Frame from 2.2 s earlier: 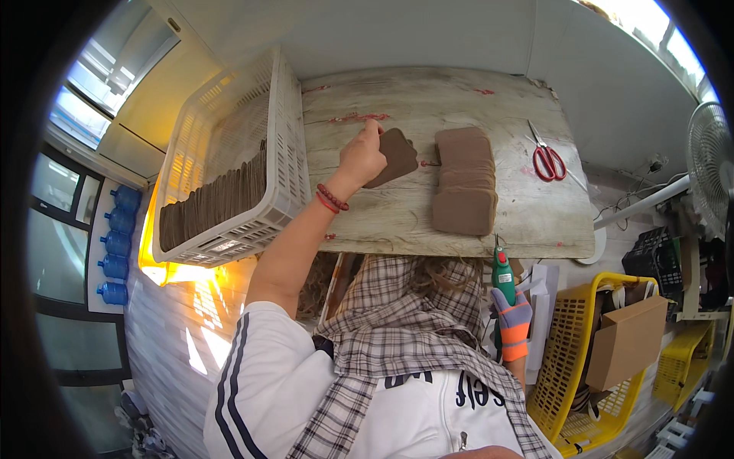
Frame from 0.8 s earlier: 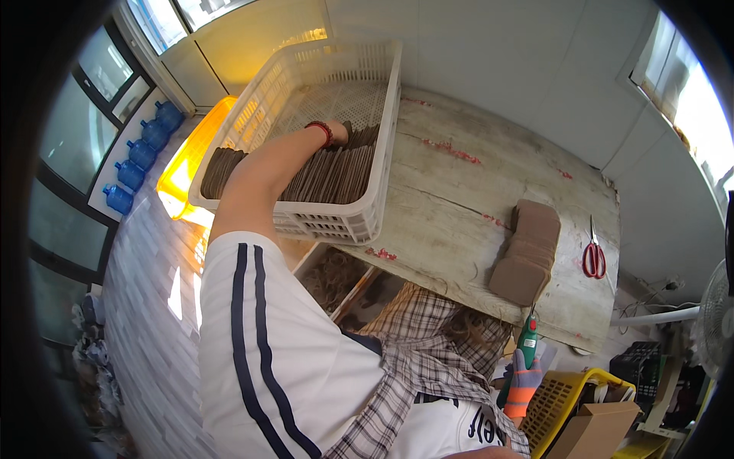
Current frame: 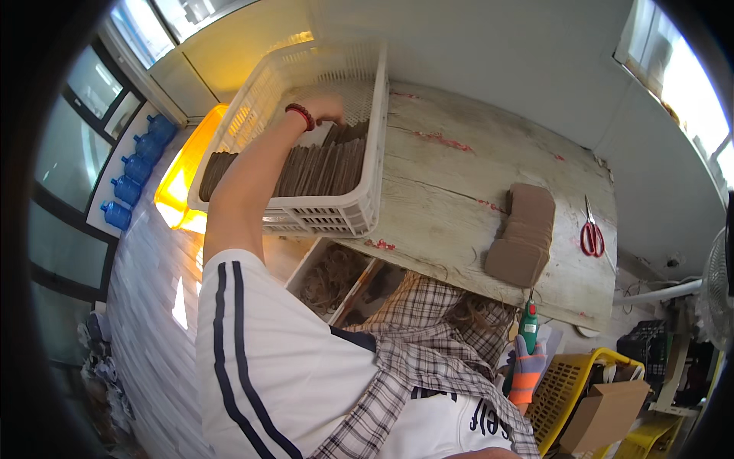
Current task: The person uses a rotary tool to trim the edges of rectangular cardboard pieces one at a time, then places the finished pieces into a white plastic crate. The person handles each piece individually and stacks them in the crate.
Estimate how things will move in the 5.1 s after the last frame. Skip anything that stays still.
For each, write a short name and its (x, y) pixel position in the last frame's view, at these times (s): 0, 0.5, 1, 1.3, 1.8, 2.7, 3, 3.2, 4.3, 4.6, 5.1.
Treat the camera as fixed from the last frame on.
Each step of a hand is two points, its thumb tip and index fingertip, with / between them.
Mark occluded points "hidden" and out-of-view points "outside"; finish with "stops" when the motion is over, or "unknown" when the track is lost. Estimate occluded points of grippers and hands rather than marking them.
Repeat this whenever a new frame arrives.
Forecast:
green electric trimming tool: (528, 333) (514, 336) (513, 336) (522, 326) (526, 328) (537, 338) (524, 343) (519, 339) (504, 342) (500, 326) (516, 342)
brown cardboard piece: (514, 263) (514, 263) (502, 255) (508, 238) (517, 247) (509, 278) (496, 286) (487, 298) (470, 306) (466, 314) (432, 231)
left hand: (344, 124)/(339, 117) (497, 257)/(514, 237) (489, 263)/(491, 247) (505, 252)/(503, 238) (512, 261)/(512, 246) (494, 285)/(505, 270) (477, 286)/(494, 273) (472, 299)/(488, 286) (472, 294)/(476, 288) (469, 298)/(474, 292) (463, 232)/(470, 206)
right hand: (518, 338)/(522, 341) (503, 341)/(513, 342) (503, 342)/(512, 340) (512, 333)/(516, 330) (517, 336)/(520, 333) (527, 349)/(531, 341) (514, 356)/(519, 347) (510, 351)/(514, 344) (499, 354)/(499, 349) (495, 340)/(495, 334) (510, 349)/(510, 348)

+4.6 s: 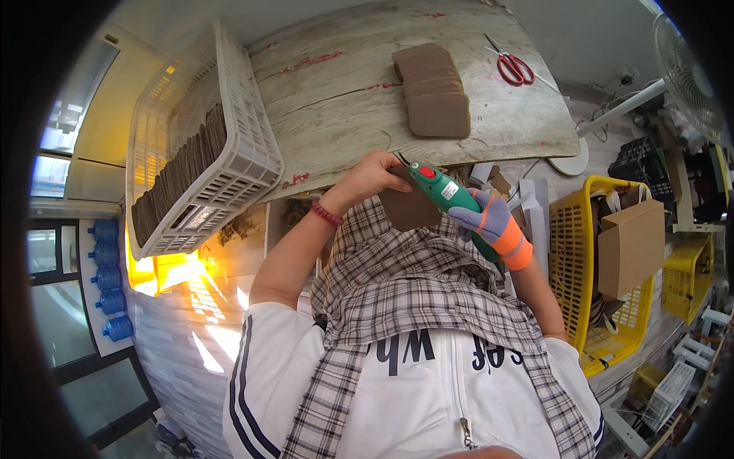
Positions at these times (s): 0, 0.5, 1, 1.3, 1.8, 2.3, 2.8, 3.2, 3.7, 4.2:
green electric trimming tool: (452, 196) (486, 206) (489, 210) (487, 193) (490, 183) (504, 173) (497, 201) (484, 198) (475, 205) (465, 208)
brown cardboard piece: (408, 201) (333, 140) (339, 135) stops
brown cardboard piece: (439, 115) (439, 115) (437, 120) (421, 111) (435, 108) (455, 140) (431, 158) (430, 180) (400, 170) (411, 192)
left hand: (405, 183)/(409, 175) (370, 125)/(360, 97) (424, 131)/(414, 114) (417, 121)/(408, 112) (437, 124)/(430, 107) (455, 157)/(452, 134) (416, 167)/(426, 144) (415, 186)/(426, 165) (393, 159)/(389, 150) (411, 183)/(412, 172)
right hand: (452, 212)/(453, 207) (482, 216)/(484, 217) (484, 220)/(487, 223) (481, 203)/(485, 205) (486, 195)/(486, 192) (498, 185)/(499, 187) (493, 217)/(497, 209) (479, 212)/(483, 207) (475, 221)/(477, 219) (463, 221)/(465, 216)

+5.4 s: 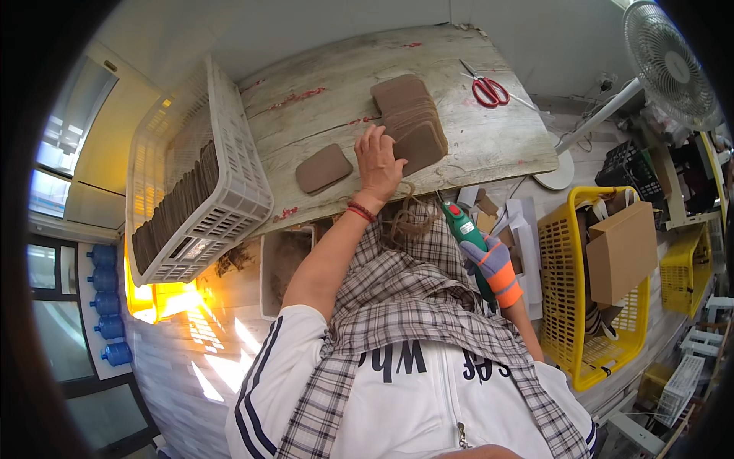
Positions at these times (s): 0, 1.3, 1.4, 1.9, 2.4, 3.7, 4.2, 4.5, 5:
green electric trimming tool: (468, 234) (471, 188) (474, 190) (463, 218) (458, 220) (450, 223) (468, 230) (466, 225) (454, 204)
brown cardboard piece: (414, 149) (417, 165) (416, 166) (395, 189) (382, 203) (319, 167) (324, 164) stops
brown cardboard piece: hidden hidden hidden (415, 140) (415, 140) (415, 140) (415, 140) (400, 145) (385, 142)
left hand: (404, 158)/(393, 142) (423, 179)/(417, 160) (417, 181)/(412, 161) (387, 196)/(393, 175) (375, 199)/(377, 182) (313, 166)/(307, 154) (409, 155)/(401, 125) (393, 161)/(380, 148) (388, 153)/(381, 143)
right hand: (464, 243)/(468, 245) (466, 199)/(468, 204) (469, 204)/(471, 206) (459, 234)/(466, 225) (455, 234)/(459, 229) (448, 236)/(451, 236) (465, 241)/(467, 243) (463, 235)/(466, 238) (450, 216)/(454, 216)

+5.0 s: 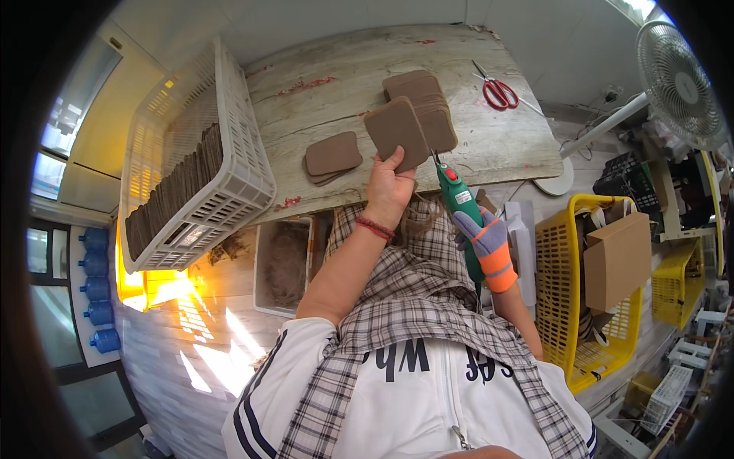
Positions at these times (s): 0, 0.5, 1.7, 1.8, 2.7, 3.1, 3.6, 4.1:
green electric trimming tool: (462, 203) (472, 195) (466, 217) (467, 219) (452, 229) (446, 214) (471, 224) (469, 221)
brown cardboard piece: (397, 135) (425, 160) (402, 198) (394, 194) (395, 212) (384, 203) (330, 154) (330, 154)
left hand: (398, 147)/(391, 137) (430, 171)/(425, 155) (390, 199)/(395, 180) (384, 191)/(386, 176) (394, 200)/(396, 191) (376, 187)/(380, 172) (404, 144)/(396, 113) (410, 150)/(398, 145)
right hand: (457, 215)/(460, 215) (466, 205)/(468, 210) (463, 228)/(466, 228) (465, 229)/(467, 231) (453, 242)/(455, 240) (444, 229)/(447, 227) (470, 234)/(471, 237) (467, 232)/(469, 234)

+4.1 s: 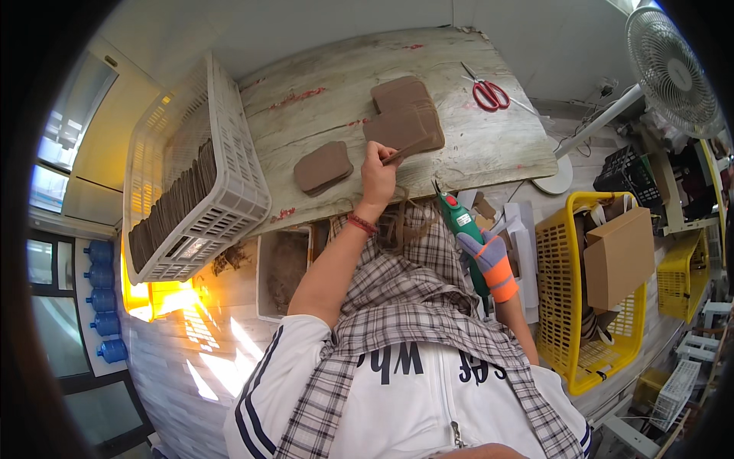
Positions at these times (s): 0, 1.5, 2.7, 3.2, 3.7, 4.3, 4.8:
green electric trimming tool: (463, 225) (473, 211) (449, 236) (439, 236) (454, 228) (462, 237) (459, 215)
brown cardboard piece: (407, 149) (405, 171) (372, 209) (387, 232) (318, 163) stops
brown cardboard piece: (393, 129) (394, 132) (394, 132) (394, 132) (394, 132) (397, 153) (391, 146)
left hand: (401, 157)/(390, 152) (398, 182)/(397, 163) (369, 196)/(369, 188) (388, 220)/(391, 210) (306, 162)/(300, 148) (385, 160)/(374, 147) (396, 157)/(391, 145)
right hand: (461, 236)/(464, 238) (469, 224)/(473, 222) (449, 248)/(451, 246) (437, 249)/(441, 244) (453, 240)/(456, 240) (460, 246)/(462, 247) (453, 226)/(457, 226)

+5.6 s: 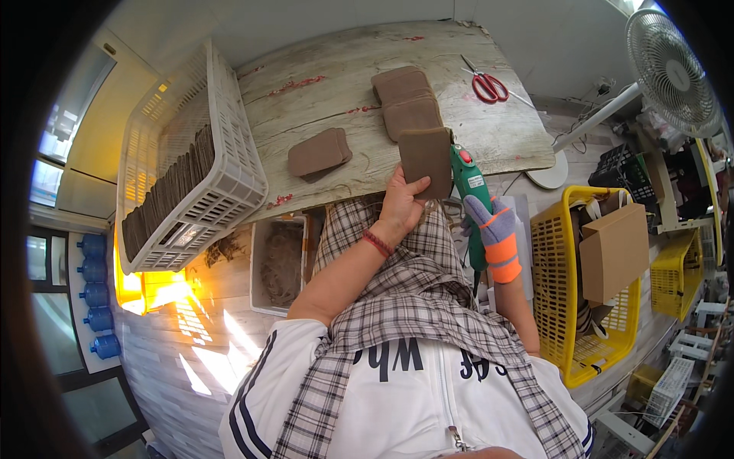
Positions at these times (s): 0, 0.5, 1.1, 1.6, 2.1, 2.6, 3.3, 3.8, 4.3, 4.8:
green electric trimming tool: (474, 188) (478, 209) (462, 214) (453, 224) (447, 225) (458, 209) (467, 224) (457, 207) (462, 197) (477, 195)
brown cardboard piece: (425, 163) (408, 170) (402, 200) (379, 188) (393, 209) (331, 155) (320, 149) stops
brown cardboard piece: hidden (413, 120) (413, 120) (413, 120) (413, 120) (413, 120) (413, 133) (393, 130) (413, 146) (418, 162)
left hand: (429, 177)/(425, 157) (397, 183)/(404, 159) (390, 206)/(403, 187) (374, 179)/(373, 170) (394, 198)/(396, 190) (324, 151)/(321, 137) (402, 143)/(394, 121) (395, 144)/(385, 133) (418, 158)/(412, 145) (413, 174)/(410, 157)
right hand: (468, 198)/(468, 203) (475, 225)/(477, 220) (458, 228)/(461, 224) (453, 237)/(457, 237) (446, 239)/(450, 236) (454, 220)/(455, 220) (464, 233)/(466, 235) (452, 217)/(456, 218) (456, 207)/(458, 207) (471, 209)/(474, 209)

